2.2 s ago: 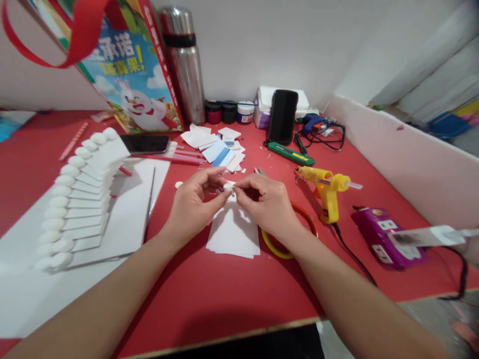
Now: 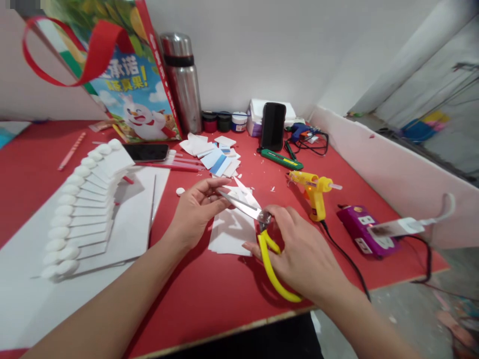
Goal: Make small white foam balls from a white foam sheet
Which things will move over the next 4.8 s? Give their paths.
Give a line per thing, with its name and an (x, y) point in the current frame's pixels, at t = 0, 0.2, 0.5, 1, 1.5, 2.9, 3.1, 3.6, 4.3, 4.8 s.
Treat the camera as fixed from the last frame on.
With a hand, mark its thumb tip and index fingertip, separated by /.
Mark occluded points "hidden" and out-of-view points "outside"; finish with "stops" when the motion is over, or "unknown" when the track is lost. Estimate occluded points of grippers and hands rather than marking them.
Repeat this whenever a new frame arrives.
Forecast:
scissors with yellow and red handles: (264, 221) (262, 222) (260, 221) (260, 222) (261, 224) (282, 208) (272, 219) (266, 225) (283, 218) (277, 223)
small white foam ball: (224, 191) (225, 192) (226, 191) (228, 192) (229, 193) (235, 196) stops
left hand: (232, 199)/(229, 182) (235, 201)/(229, 181) (235, 201)/(228, 183) (234, 203)/(229, 183) (234, 203)/(228, 184) (235, 200)/(231, 179) (233, 200)/(228, 178) (233, 203)/(230, 180) (235, 198)/(232, 192) (237, 202)/(235, 195)
right hand: (250, 241)/(265, 217) (250, 239)/(263, 219) (250, 237)/(261, 219) (254, 233)/(262, 220) (252, 235)/(263, 222) (272, 224)/(281, 202) (263, 239)/(274, 213) (262, 239)/(267, 214) (268, 229)/(278, 215) (264, 242)/(274, 218)

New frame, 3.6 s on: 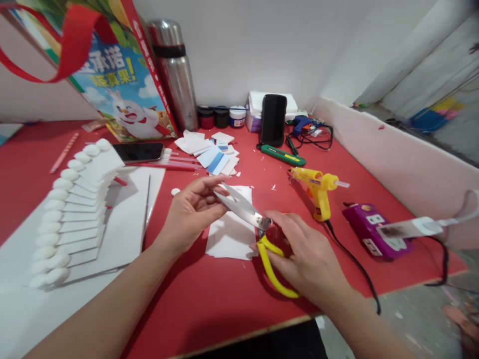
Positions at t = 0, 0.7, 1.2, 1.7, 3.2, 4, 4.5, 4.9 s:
scissors with yellow and red handles: (265, 227) (283, 220) (277, 225) (269, 223) (263, 235) (276, 248) (291, 239) (280, 238)
small white foam ball: (228, 199) (229, 199) (230, 200) (230, 199) (234, 204) (245, 213) (239, 209) (246, 214)
left hand: (229, 205)/(226, 180) (230, 200)/(228, 193) (232, 204)/(231, 196) (229, 203)/(227, 198) (234, 210)/(231, 205) (245, 216)/(241, 212) (238, 214)/(237, 205) (245, 223)/(241, 212)
right hand: (261, 242)/(266, 215) (267, 232)/(278, 217) (263, 246)/(274, 220) (251, 256)/(266, 216) (240, 261)/(256, 232) (260, 260)/(267, 247) (269, 269)/(283, 231) (261, 269)/(278, 232)

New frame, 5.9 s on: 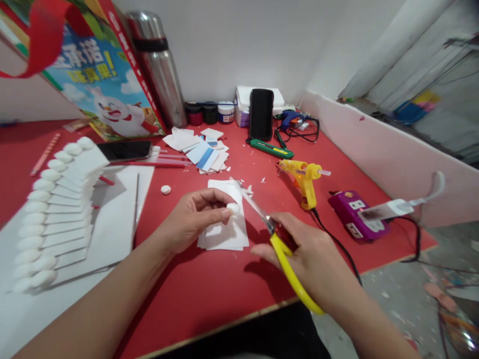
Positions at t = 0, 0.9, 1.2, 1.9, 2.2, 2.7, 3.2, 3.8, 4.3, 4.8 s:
scissors with yellow and red handles: (271, 228) (269, 206) (281, 190) (256, 217) (255, 215) (254, 218) (257, 224) (265, 219) (253, 217) (254, 221)
small white foam ball: (233, 208) (219, 189) (217, 188) (226, 197) (226, 197) (225, 197) (227, 203) (226, 197) stops
left hand: (232, 212)/(231, 205) (215, 195)/(216, 185) (212, 192)/(212, 187) (222, 203)/(221, 194) (222, 203)/(219, 195) (225, 203)/(221, 195) (229, 207)/(223, 201) (227, 204)/(224, 194) (230, 206)/(221, 194) (229, 208)/(223, 199)
right hand: (255, 247)/(268, 225) (249, 226)/(263, 208) (291, 167)/(259, 204) (234, 261)/(253, 208) (231, 263)/(251, 205) (229, 254)/(250, 213) (231, 254)/(253, 224) (241, 251)/(259, 211) (227, 252)/(251, 212) (228, 250)/(252, 220)

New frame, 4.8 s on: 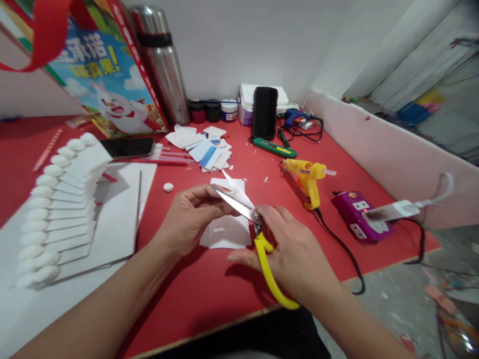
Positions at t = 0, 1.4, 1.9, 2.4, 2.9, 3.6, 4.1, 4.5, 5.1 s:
scissors with yellow and red handles: (257, 220) (254, 216) (256, 221) (258, 219) (269, 212) (257, 219) (260, 225) (279, 214) (256, 221)
small white foam ball: (232, 196) (227, 197) (228, 199) (228, 198) (227, 196) (229, 198) (230, 207) (233, 204) (231, 202)
left hand: (233, 207)/(228, 197) (227, 203)/(225, 197) (230, 206)/(229, 204) (232, 199)/(231, 193) (228, 195)/(229, 202) (232, 206)/(230, 203) (233, 210)/(230, 211) (231, 206)/(232, 200) (231, 212)/(228, 199)
right hand: (231, 249)/(256, 220) (228, 252)/(250, 209) (233, 247)/(256, 218) (237, 238)/(259, 221) (244, 246)/(267, 207) (234, 246)/(257, 216) (238, 252)/(261, 223) (254, 243)/(273, 207) (232, 257)/(255, 217)

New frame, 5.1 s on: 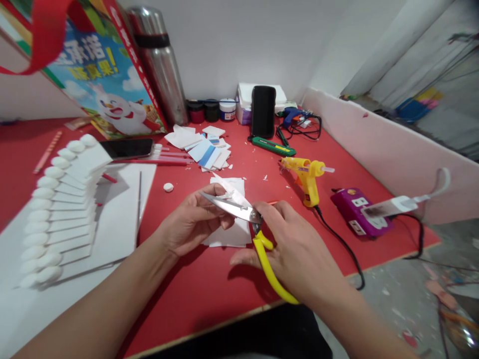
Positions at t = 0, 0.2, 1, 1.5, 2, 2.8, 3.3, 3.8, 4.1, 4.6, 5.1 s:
scissors with yellow and red handles: (256, 219) (255, 221) (262, 191) (253, 200) stops
small white foam ball: (231, 200) (228, 201) (218, 188) (208, 181) (207, 178) (209, 174) (212, 177) (214, 178) (214, 178) (214, 181) (211, 178)
left hand: (231, 210)/(228, 198) (229, 212)/(227, 201) (219, 186)/(217, 194) (209, 174)/(211, 189) (208, 174)/(209, 186) (210, 178)/(208, 171) (213, 182)/(212, 175) (214, 181)/(212, 175) (213, 181)/(211, 175) (213, 183)/(212, 175) (218, 185)/(214, 174)
right hand: (232, 255)/(254, 215) (232, 254)/(255, 217) (263, 200)/(272, 196) (205, 178)/(215, 176) (211, 165)/(222, 178) (245, 158)/(233, 154) (210, 179)/(221, 177) (212, 180)/(218, 178) (216, 177)/(220, 182) (215, 180)/(219, 184) (217, 171)/(221, 177)

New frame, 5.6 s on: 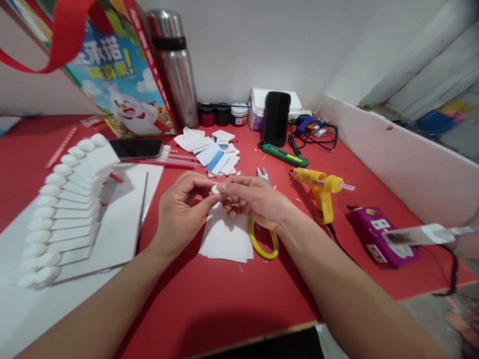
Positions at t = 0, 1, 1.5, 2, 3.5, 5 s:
scissors with yellow and red handles: (262, 221) (271, 203) (275, 202) (302, 212) (263, 234) (280, 233)
small white foam ball: (216, 189) (222, 192) (225, 194) (226, 197) (232, 208) (239, 214)
left hand: (222, 193)/(218, 188) (223, 194)/(220, 190) (225, 202)/(227, 189) (226, 199)/(229, 193) (235, 218)/(232, 213) (239, 214)/(240, 213)
right hand: (217, 187)/(224, 196) (273, 203)/(281, 204) (275, 212)/(283, 207) (284, 240)/(282, 217) (240, 257)/(264, 225) (251, 269)/(276, 229)

